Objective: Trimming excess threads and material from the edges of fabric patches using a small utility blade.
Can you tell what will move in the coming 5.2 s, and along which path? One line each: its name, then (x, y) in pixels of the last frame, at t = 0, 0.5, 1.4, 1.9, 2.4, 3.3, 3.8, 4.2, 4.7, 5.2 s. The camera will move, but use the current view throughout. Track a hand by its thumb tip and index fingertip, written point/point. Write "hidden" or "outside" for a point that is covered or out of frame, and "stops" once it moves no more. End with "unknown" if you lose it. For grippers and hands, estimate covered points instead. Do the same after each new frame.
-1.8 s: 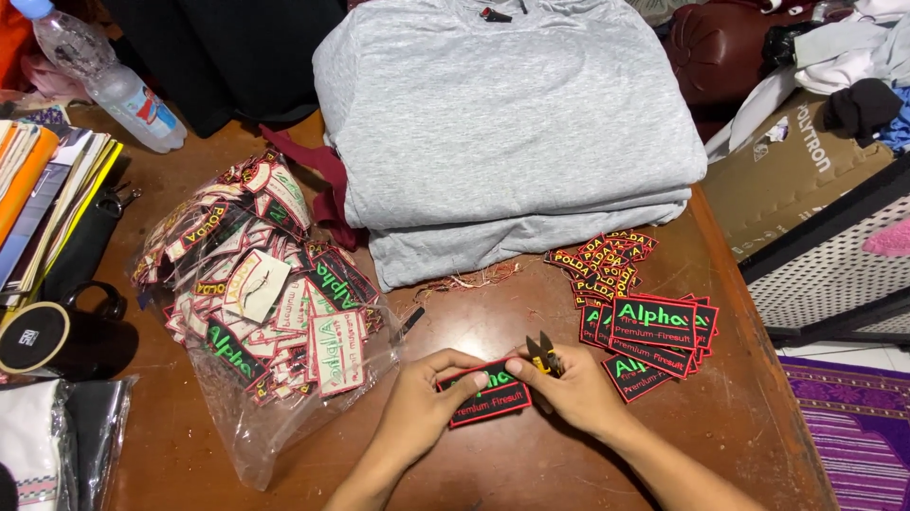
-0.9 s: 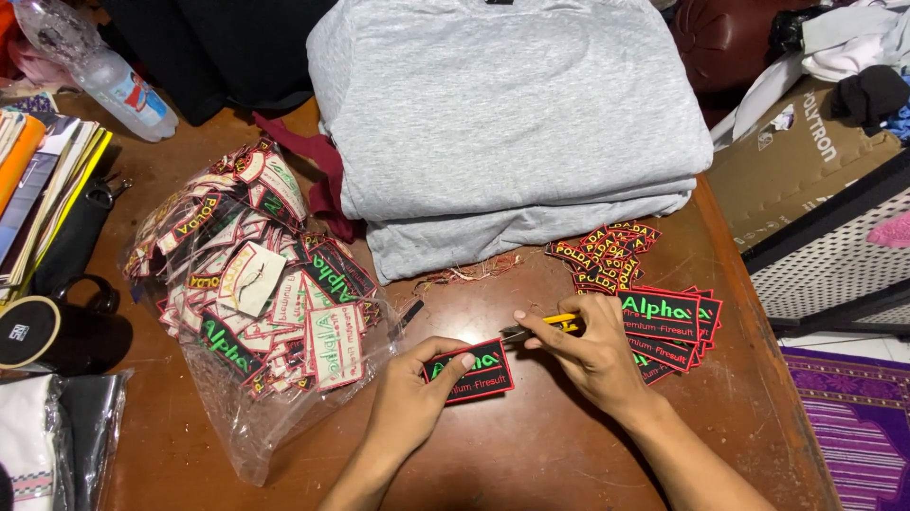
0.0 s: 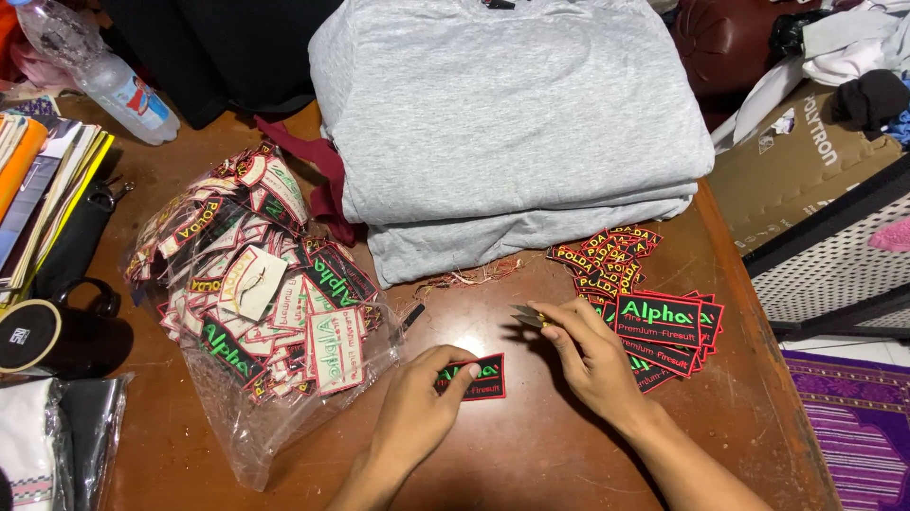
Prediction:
black Alpha patch with red border: (466, 379) (479, 393) (477, 393) (477, 391) (476, 391) (465, 389) (459, 387) (451, 396) (447, 400) (453, 405)
yellow-handled thread snips: (543, 321) (540, 328) (535, 338) (528, 341) (525, 342) (530, 328) (524, 356) (511, 361) (506, 363) (504, 369)
left hand: (473, 368)/(477, 366) (468, 369)/(476, 356) (462, 406)/(482, 392) (461, 405)/(481, 391) (462, 406)/(481, 392) (463, 400)/(452, 377) (461, 389)/(451, 374) (457, 392)/(445, 390) (458, 390)/(472, 382) (462, 401)/(475, 387)
right hand: (549, 330)/(535, 304) (541, 335)/(531, 305) (533, 351)/(516, 336) (527, 349)/(508, 338) (526, 349)/(508, 340) (533, 340)/(523, 319) (544, 363)/(526, 344) (532, 366)/(506, 352) (527, 368)/(501, 355) (520, 376)/(494, 360)

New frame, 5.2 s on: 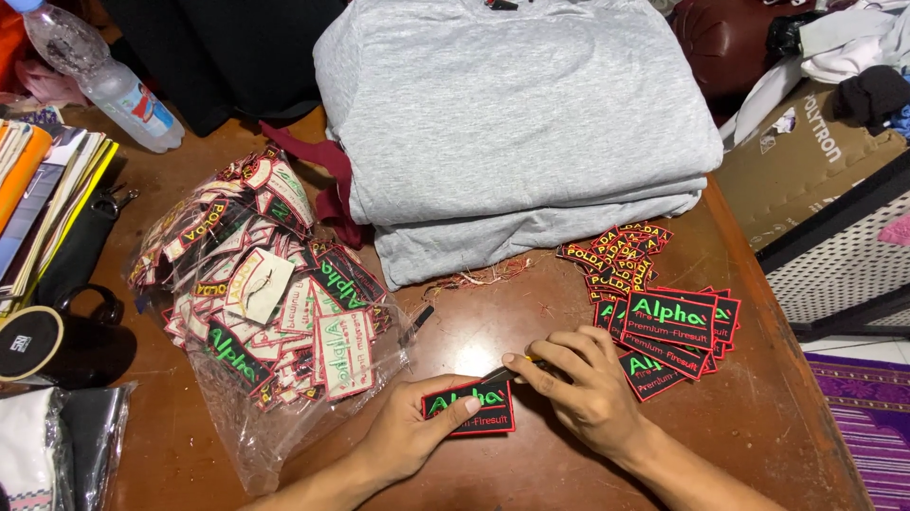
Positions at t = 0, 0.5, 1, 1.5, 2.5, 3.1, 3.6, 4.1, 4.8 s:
black Alpha patch with red border: (468, 407) (467, 408) (464, 404) (450, 386) stops
yellow-handled thread snips: (520, 368) (521, 368) (530, 362) (546, 335) (526, 348) (524, 352) (524, 354) (524, 354) (540, 338)
left hand: (477, 402)/(490, 388) (478, 404)/(493, 389) (473, 395)/(488, 381) (455, 377)/(467, 375) (455, 376)/(466, 375) (457, 380)/(469, 377) stops
right hand: (538, 374)/(510, 358) (542, 372)/(511, 358) (545, 367)/(527, 352) (544, 345)/(537, 325) (523, 362)/(510, 340) (522, 366)/(508, 344) (523, 363)/(509, 348) (522, 365)/(508, 347) (535, 352)/(530, 326)

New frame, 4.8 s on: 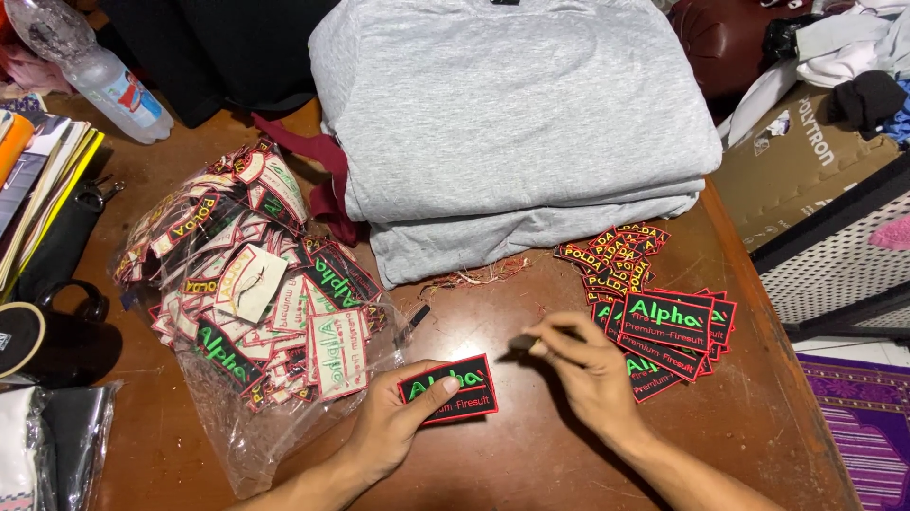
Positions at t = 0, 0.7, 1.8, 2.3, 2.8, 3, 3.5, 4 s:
black Alpha patch with red border: (449, 392) (451, 396) (453, 402) (452, 403) (451, 399) (450, 397) (453, 410) (450, 401)
yellow-handled thread snips: (537, 339) (522, 358) (527, 364) (526, 366) stops
left hand: (455, 382)/(467, 384) (462, 387)/(471, 386) (465, 391)/(476, 391) (466, 392)/(476, 392) (464, 388)/(475, 390) (461, 387)/(470, 392) (468, 397)/(476, 400) (465, 391)/(476, 390)
right hand: (533, 353)/(528, 326) (543, 356)/(515, 348) (536, 368)/(509, 364) (536, 371)/(511, 367) (537, 384)/(505, 377) (546, 371)/(516, 363) (535, 374)/(508, 370) (536, 385)/(511, 369)

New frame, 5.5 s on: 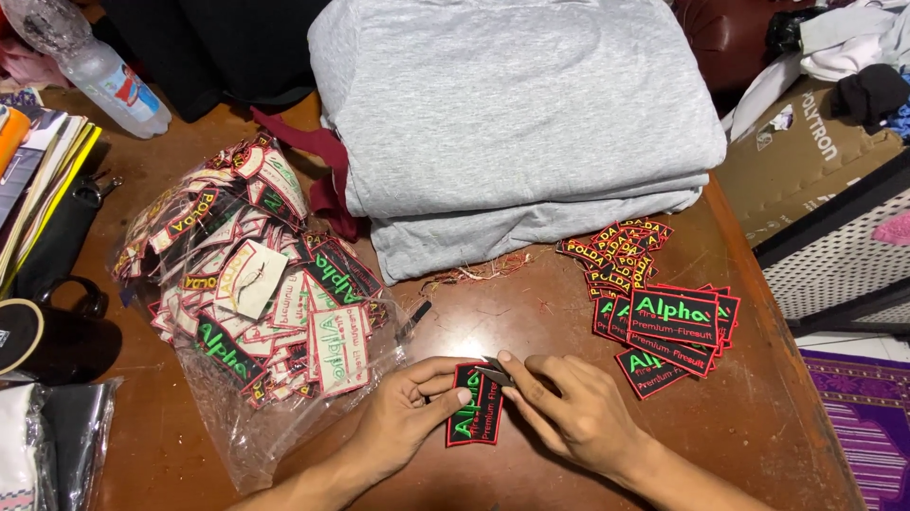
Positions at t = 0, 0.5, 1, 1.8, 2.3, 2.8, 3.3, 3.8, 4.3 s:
black Alpha patch with red border: (475, 405) (475, 413) (473, 413) (468, 417) (469, 423) (464, 444) (465, 447) (465, 438) (466, 403)
yellow-handled thread snips: (512, 380) (519, 372) (520, 376) (534, 356) (519, 366) (529, 370) (529, 372) (533, 364) (535, 343)
left hand: (470, 395)/(480, 364) (467, 392)/(477, 377) (467, 395)/(477, 388) (462, 388)/(470, 385) (467, 393)/(477, 388) (472, 402)/(481, 412) (474, 405)/(476, 423) (472, 396)/(481, 410) (448, 370)/(448, 371)
right hand: (508, 393)/(502, 358) (518, 391)/(501, 361) (525, 394)/(500, 365) (534, 369)/(522, 343) (535, 379)/(503, 358) (531, 384)/(497, 374) (531, 389)/(497, 382) (540, 371)/(506, 366) (532, 361)/(527, 326)

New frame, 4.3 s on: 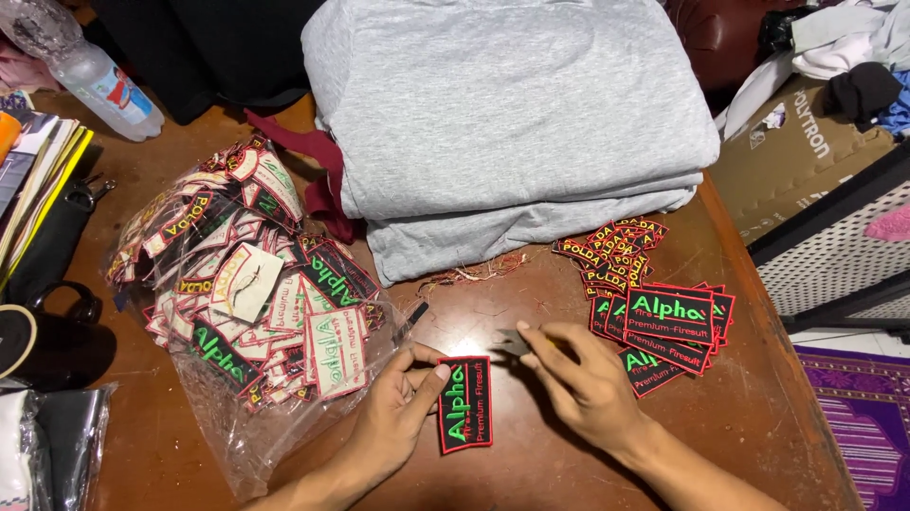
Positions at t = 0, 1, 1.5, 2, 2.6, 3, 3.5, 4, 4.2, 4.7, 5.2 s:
yellow-handled thread snips: (532, 343) (515, 365) (525, 352) (523, 357) (520, 359) (521, 357) (522, 358) (521, 358) (521, 358) (511, 377) (509, 376)
left hand: (446, 371)/(445, 373) (453, 377)/(462, 372) (450, 373)/(467, 370) (451, 375)/(472, 360) (452, 375)/(471, 367) (451, 376)/(471, 370) (449, 375)/(466, 373) (452, 378)/(470, 366) (451, 378)/(468, 367) (450, 378)/(468, 366) (453, 377)/(460, 381)
right hand: (529, 361)/(523, 326) (513, 382)/(509, 345) (522, 368)/(519, 332) (515, 378)/(509, 342) (522, 378)/(511, 349) (526, 376)/(513, 348) (521, 377)/(513, 345) (519, 377)/(511, 344) (520, 379)/(512, 347) (514, 392)/(506, 368) (509, 390)/(498, 362)

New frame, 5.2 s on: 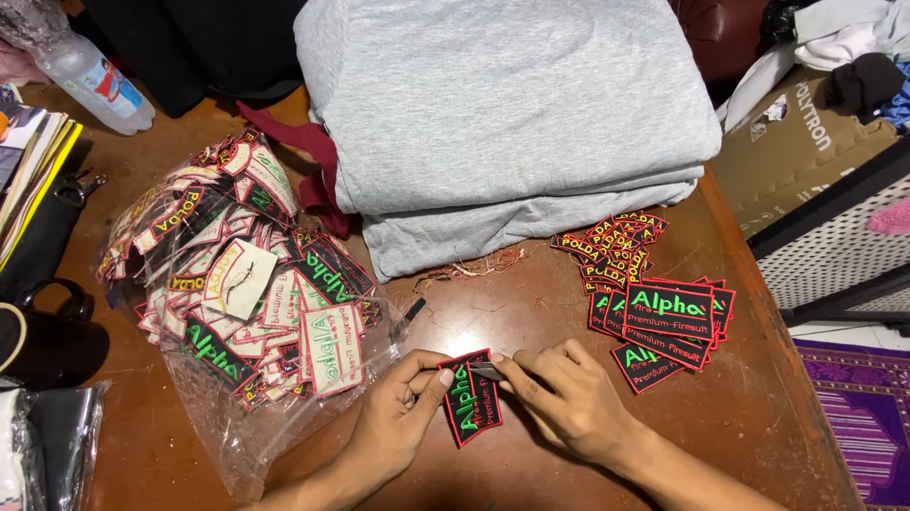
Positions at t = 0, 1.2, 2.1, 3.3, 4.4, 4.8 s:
black Alpha patch with red border: (471, 397) (474, 404) (470, 427) (461, 434) stops
yellow-handled thread snips: (506, 373) (506, 375) (511, 370) (524, 361) (522, 365) (541, 329)
left hand: (450, 375)/(457, 378) (452, 379)/(457, 382) (459, 384)/(471, 397) stops
right hand: (507, 388)/(494, 359) (506, 389)/(494, 360) (523, 379)/(495, 363) (526, 380)/(496, 367) (522, 386)/(493, 373) (545, 336)/(533, 320)

